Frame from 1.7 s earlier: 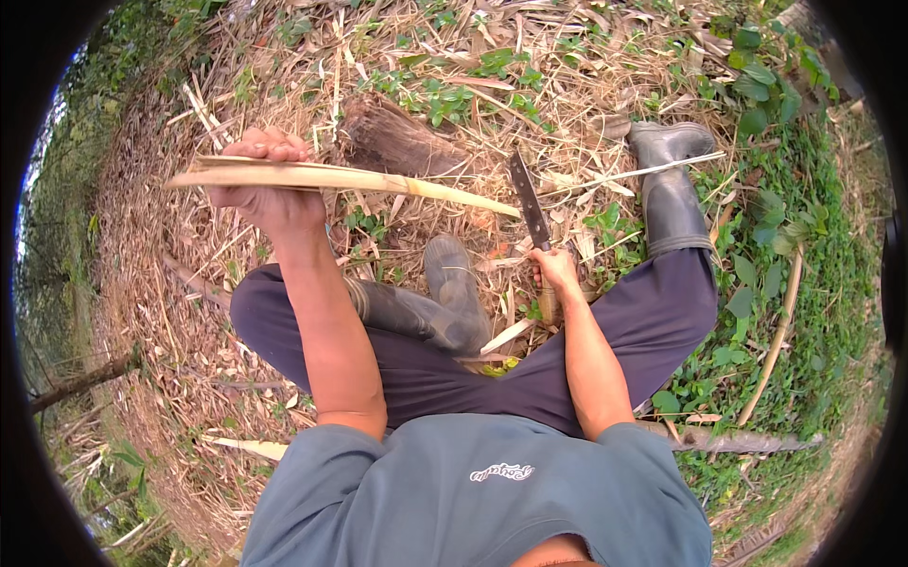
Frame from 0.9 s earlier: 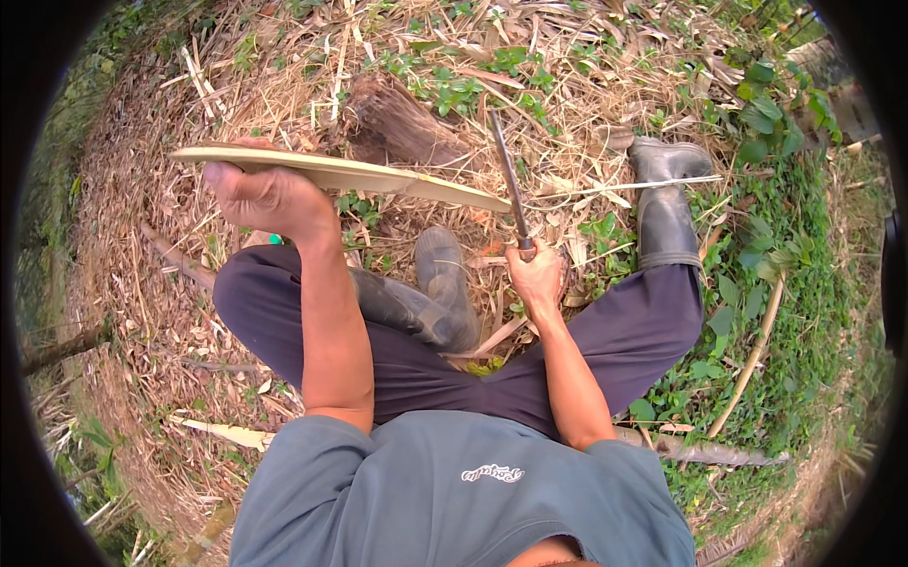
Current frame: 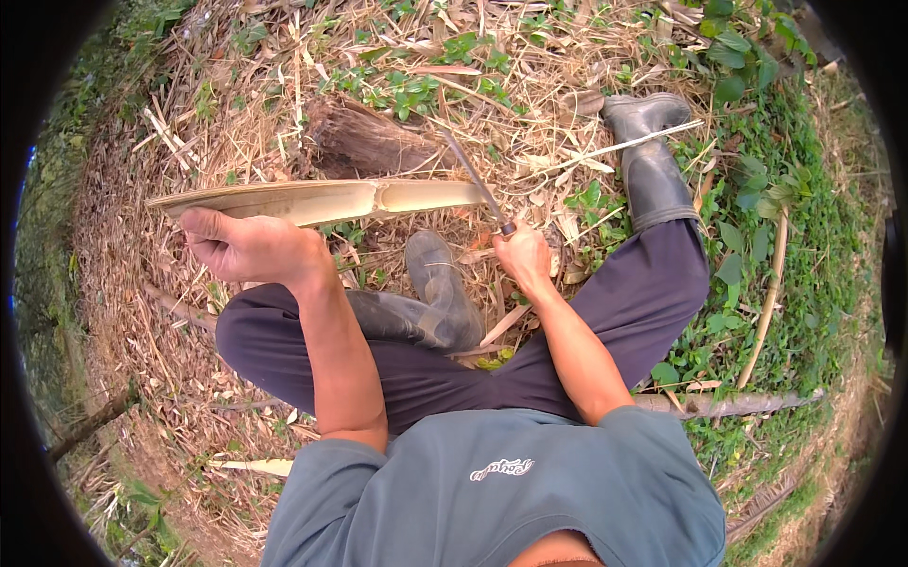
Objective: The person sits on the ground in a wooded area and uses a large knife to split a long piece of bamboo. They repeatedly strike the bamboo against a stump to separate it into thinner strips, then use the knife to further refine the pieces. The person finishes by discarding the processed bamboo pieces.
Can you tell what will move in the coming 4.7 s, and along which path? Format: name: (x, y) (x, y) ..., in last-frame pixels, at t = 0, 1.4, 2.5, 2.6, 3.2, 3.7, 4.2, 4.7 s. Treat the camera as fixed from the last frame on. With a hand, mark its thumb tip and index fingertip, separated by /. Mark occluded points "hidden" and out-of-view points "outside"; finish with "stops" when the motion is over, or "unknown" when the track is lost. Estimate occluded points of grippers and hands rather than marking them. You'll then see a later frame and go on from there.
large knife with holes in the blade: (490, 200) (526, 201) (526, 214) (525, 211) (482, 126) (301, 129) (304, 131) (280, 129)
wide split bamboo piece: (340, 198) (481, 200) (306, 154) (286, 134) (289, 146) (309, 146) (314, 139) (312, 158)
left hand: (177, 219)/(200, 195) (440, 257)/(425, 211) (113, 229)/(123, 215) (101, 256)/(111, 241) (154, 286)/(169, 280) (217, 283)/(236, 277) (297, 179)/(286, 176) (301, 195)/(293, 191)
right hand: (501, 234)/(513, 238) (478, 207)/(464, 217) (529, 251)/(544, 240) (530, 250)/(540, 238) (498, 204)/(509, 184) (366, 164)/(375, 141) (377, 155)/(383, 135) (369, 138)/(370, 107)

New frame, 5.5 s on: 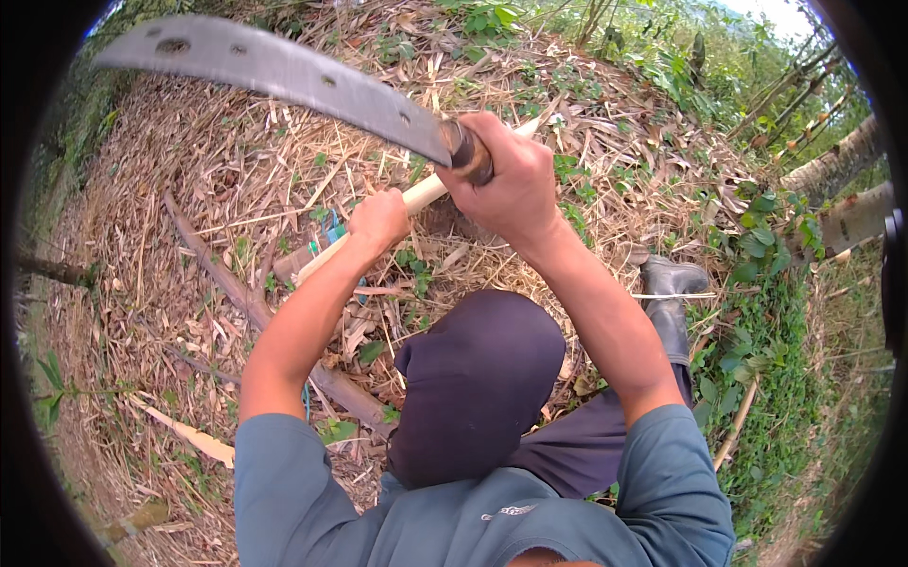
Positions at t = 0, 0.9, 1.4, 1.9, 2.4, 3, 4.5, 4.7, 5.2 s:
large knife with holes in the blade: (340, 99) (421, 83) (518, 143) (481, 155) (471, 150) (665, 192) (774, 197) (775, 207) (765, 246)
wide split bamboo piece: (420, 196) (439, 186) (449, 172) (441, 188) (442, 186) (538, 117) (641, 230) (644, 236) (712, 277)
left hand: (397, 214)/(392, 206) (406, 219)/(399, 211) (429, 219)/(419, 224) (416, 210)/(410, 219) (414, 202)/(400, 215) (516, 154)/(514, 170) (586, 287)/(592, 277) (586, 291)/(592, 279) (666, 188)/(668, 158)
right hand: (448, 161)/(464, 133) (490, 145)/(505, 134) (524, 202)/(536, 194) (510, 199)/(519, 187) (508, 203)/(519, 188) (613, 247)/(617, 246) (755, 249)/(763, 249) (756, 256)/(760, 256) (740, 289)/(745, 290)

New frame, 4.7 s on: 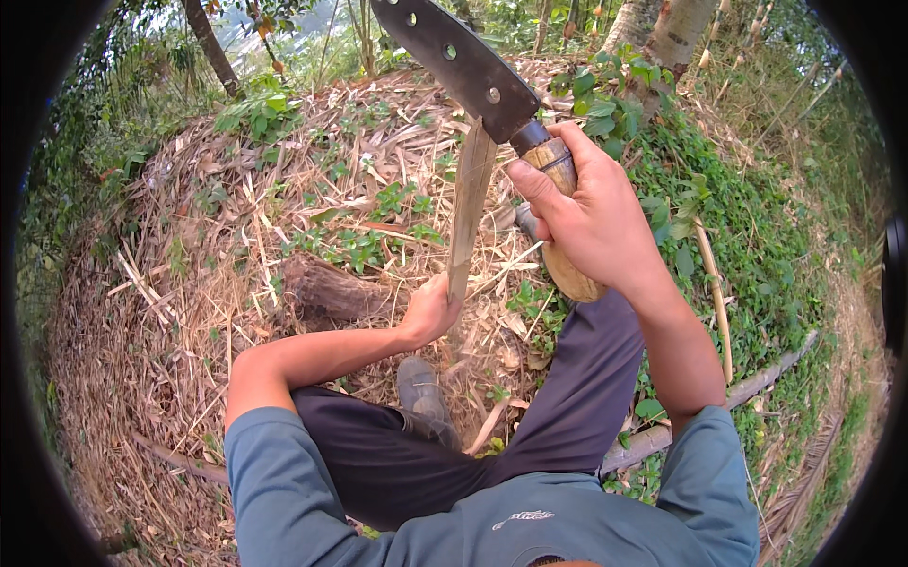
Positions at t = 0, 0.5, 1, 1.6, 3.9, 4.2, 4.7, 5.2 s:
large knife with holes in the blade: (501, 106) (532, 145) (495, 233) (480, 225) (497, 267) (463, 266) (434, 282) (473, 309)
wide split bamboo piece: (467, 213) (497, 225) (486, 219) (497, 227) (573, 250) (479, 213) (413, 226) (371, 246)
narrow pale bamboo strip: hidden hidden hidden hidden hidden hidden (384, 188) (525, 257)
left hand: (455, 297)/(454, 283) (399, 190)/(377, 166) (484, 100)/(438, 129) (448, 136)/(432, 167) (268, 49)/(297, 47) (477, 144)/(434, 107) (398, 158)/(393, 173) (301, 174)/(311, 191)
right hand: (513, 171)/(531, 160) (533, 210)/(552, 198) (501, 280)/(523, 261) (529, 273)/(533, 267) (509, 306)/(517, 305) (463, 297)/(479, 298) (444, 313)/(457, 303) (469, 341)/(476, 340)

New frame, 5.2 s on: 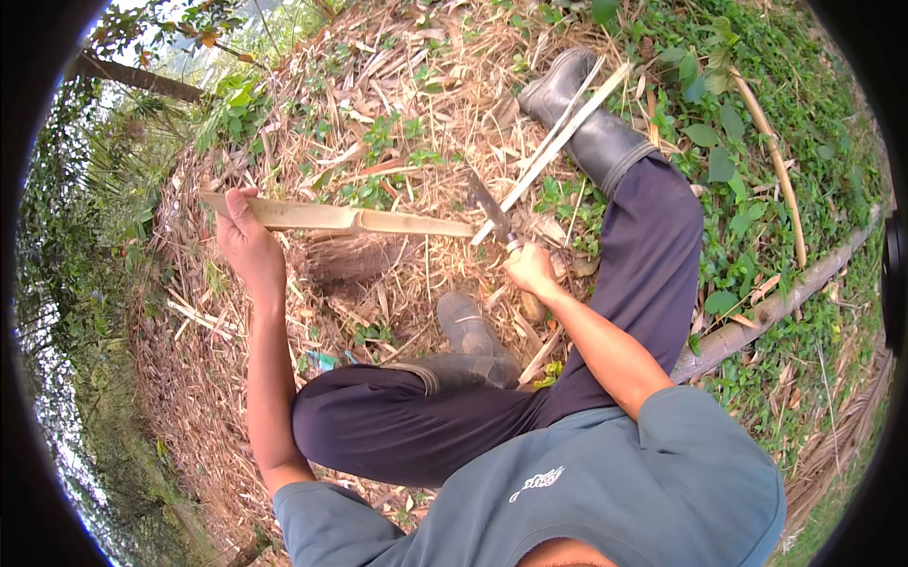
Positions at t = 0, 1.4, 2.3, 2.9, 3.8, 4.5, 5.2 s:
large knife with holes in the blade: (501, 224) (507, 223) (511, 224) (505, 224) (505, 223) (511, 219) (288, 231)
wide split bamboo piece: (338, 218) (331, 254) (299, 283) (309, 248) (381, 181) (337, 189) (295, 294)
left hand: (230, 194)/(256, 196) (220, 241)/(241, 231) (143, 326)/(167, 271) (146, 269)/(163, 277) (411, 180)/(402, 186) (341, 197)/(349, 207) (306, 354)/(306, 360)
right hand: (504, 260)/(514, 255) (513, 257)/(516, 263) (515, 257)/(518, 259) (513, 259)/(516, 260) (516, 254)/(518, 258) (520, 253)/(519, 258) (345, 249)/(345, 228)

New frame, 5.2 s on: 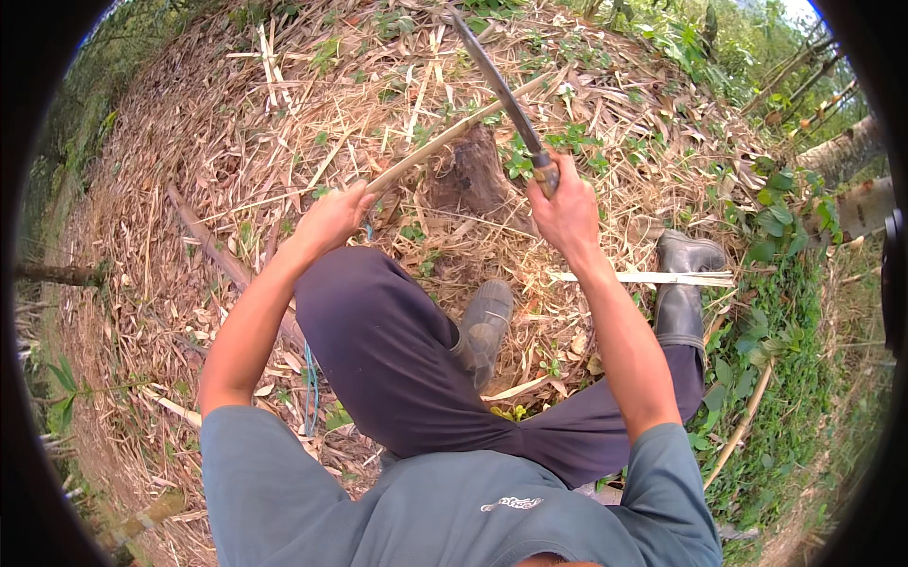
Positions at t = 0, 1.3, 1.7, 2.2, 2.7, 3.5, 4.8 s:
large knife with holes in the blade: (516, 116) (483, 122) (505, 144) (490, 119) (489, 129) outside (501, 119)
wide split bamboo piece: (428, 147) (418, 160) (427, 171) (434, 160) (438, 161) (433, 169) (426, 165)
left hand: (373, 195)/(361, 197) (391, 197)/(379, 194) (383, 209)/(367, 213) (396, 190)/(381, 197) (404, 192)/(396, 204) (409, 199)/(403, 213) (393, 198)/(368, 186)
right hand: (536, 183)/(549, 171) (522, 164)/(532, 150) (518, 198)/(524, 196) (520, 175)/(534, 155) (521, 179)/(533, 144) (443, 23)/(461, 12) (530, 177)/(538, 173)

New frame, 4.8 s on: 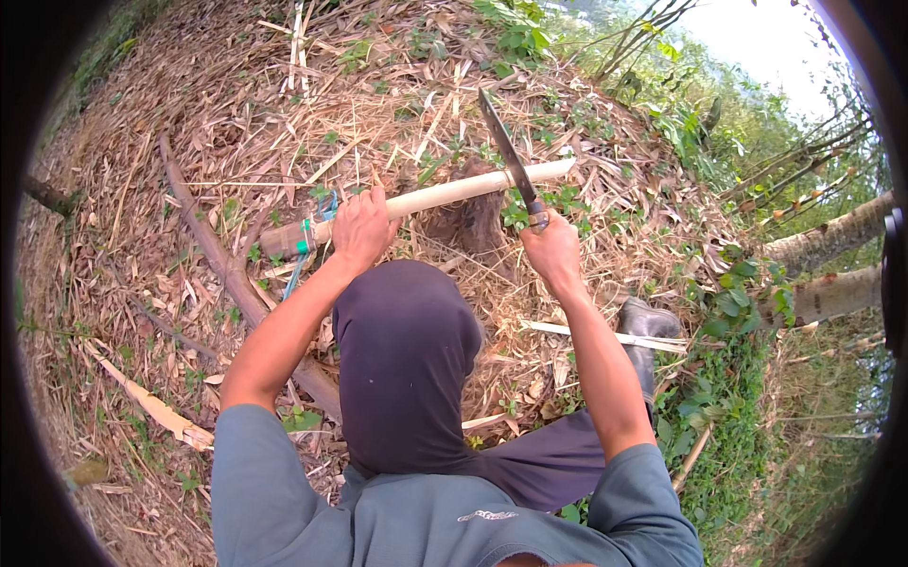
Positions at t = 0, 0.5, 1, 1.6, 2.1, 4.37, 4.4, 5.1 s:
large knife with holes in the blade: (518, 172) (504, 176) (496, 173) (492, 172) (560, 64) (509, 160) (507, 143) (529, 171)
left hand: (399, 219)/(379, 201) (404, 206)/(372, 212) (403, 218)/(375, 227) (413, 219)/(384, 229) (407, 216)/(379, 226) (413, 222)/(389, 220) stops
right hand: (531, 230)/(538, 228) (517, 232)/(531, 224) (517, 225)/(533, 215) (526, 215)/(537, 205) (547, 140)/(548, 140) (530, 216)/(544, 211) (531, 209)/(544, 205) (530, 210)/(531, 215)

